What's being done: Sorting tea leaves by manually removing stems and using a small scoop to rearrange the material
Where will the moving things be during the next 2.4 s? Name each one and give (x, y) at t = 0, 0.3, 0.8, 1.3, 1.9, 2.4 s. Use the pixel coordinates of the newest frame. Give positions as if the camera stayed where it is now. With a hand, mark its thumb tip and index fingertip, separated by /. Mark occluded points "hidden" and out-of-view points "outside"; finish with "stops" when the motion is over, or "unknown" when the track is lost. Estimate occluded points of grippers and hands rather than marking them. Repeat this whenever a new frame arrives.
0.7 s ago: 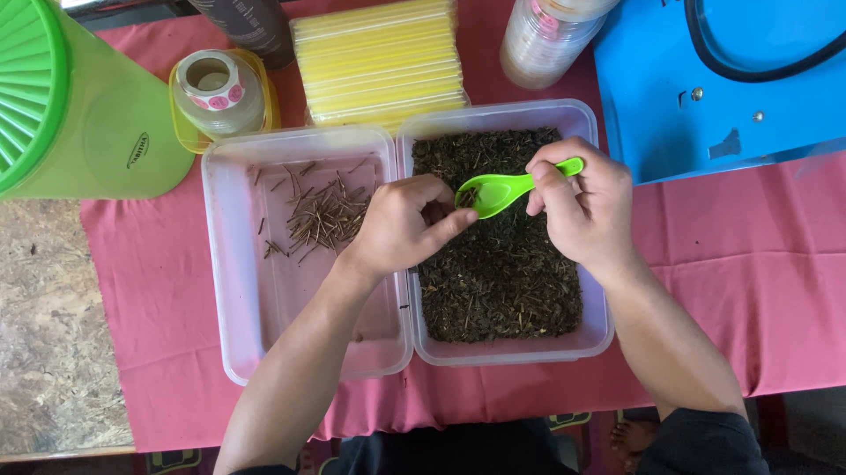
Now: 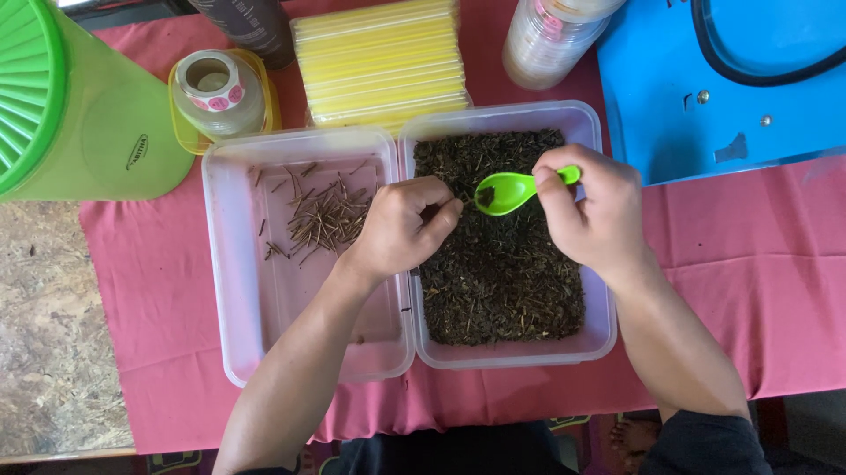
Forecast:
small green plastic scoop: (520, 189) (515, 184) (525, 185) (526, 191) (498, 195) (497, 191)
thin brown tea stem: (467, 202) (454, 201) (432, 201) (408, 200) hidden hidden
left hand: (457, 199)/(444, 222) (458, 201)/(453, 211) (452, 194)/(454, 204) (400, 206)/(401, 213) (361, 204)/(359, 194) (428, 174)/(432, 172)
right hand: (544, 161)/(534, 178) (538, 187)/(524, 193) (553, 174)/(544, 182) (560, 169)/(550, 176) (520, 188)/(510, 186) (518, 178)/(510, 189)

